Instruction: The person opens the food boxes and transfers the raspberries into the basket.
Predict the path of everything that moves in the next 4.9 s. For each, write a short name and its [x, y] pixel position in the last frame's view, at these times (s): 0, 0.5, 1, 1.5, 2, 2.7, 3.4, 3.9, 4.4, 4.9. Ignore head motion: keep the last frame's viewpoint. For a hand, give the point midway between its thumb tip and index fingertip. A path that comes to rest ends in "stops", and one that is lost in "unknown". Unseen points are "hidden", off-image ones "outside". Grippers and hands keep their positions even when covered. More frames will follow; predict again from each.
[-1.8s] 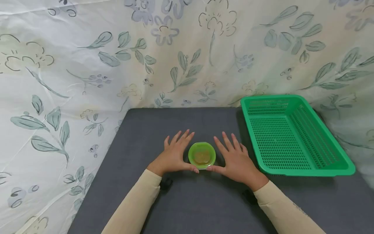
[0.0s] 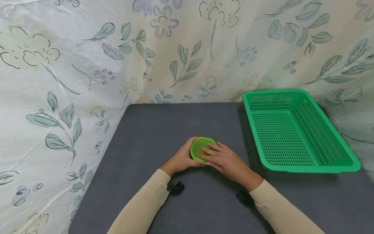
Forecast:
round green lid: [203, 150] [203, 150] [203, 149] [203, 148] [203, 137] [220, 130] [224, 136] stops
right hand: [206, 162] [206, 161] [208, 161] [207, 156] [211, 142] [234, 132] [239, 133] [239, 131] [233, 132] [220, 138]

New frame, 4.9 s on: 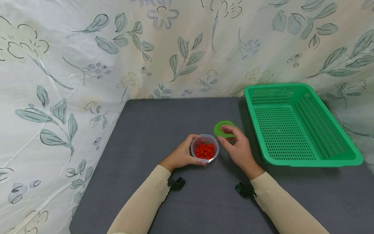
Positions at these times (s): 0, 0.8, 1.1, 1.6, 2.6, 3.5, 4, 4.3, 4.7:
red raspberry: hidden hidden hidden hidden hidden [209, 140] [219, 130] [226, 124] [238, 115]
right hand: [221, 133] [212, 144] [208, 148] [203, 153] [204, 153] [210, 142] [220, 132] [229, 126] [240, 117]

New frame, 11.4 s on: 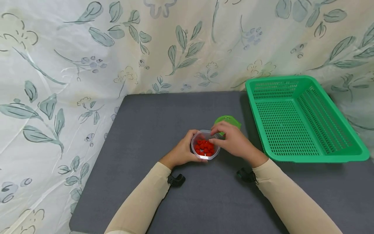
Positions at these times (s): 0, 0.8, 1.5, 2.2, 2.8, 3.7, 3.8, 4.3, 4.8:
red raspberry: hidden hidden hidden [209, 140] [213, 132] [246, 107] [249, 106] [260, 99] [263, 92]
right hand: [212, 139] [209, 148] [209, 149] [209, 144] [213, 134] [246, 109] [250, 106] [260, 98] [264, 91]

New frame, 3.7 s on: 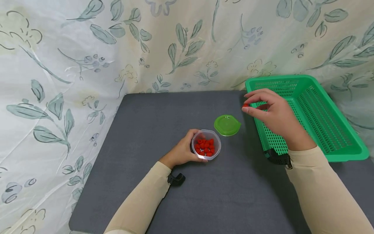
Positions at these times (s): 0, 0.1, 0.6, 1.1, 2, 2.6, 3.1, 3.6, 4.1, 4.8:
red raspberry: [246, 106] [248, 105] [259, 98] [263, 91] [264, 95] [262, 100] [270, 101] stops
right hand: [246, 108] [249, 105] [260, 98] [264, 90] [267, 94] [266, 95] [269, 91] [258, 96] [246, 99] [233, 114]

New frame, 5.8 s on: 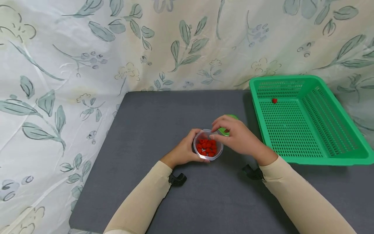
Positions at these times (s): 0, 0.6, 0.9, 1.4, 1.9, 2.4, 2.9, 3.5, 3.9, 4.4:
red raspberry: hidden hidden hidden hidden hidden hidden [208, 139] [215, 132] [222, 124] [243, 108]
right hand: [213, 136] [207, 144] [203, 144] [204, 144] [204, 144] [204, 144] [210, 141] [219, 134] [226, 127] [248, 109]

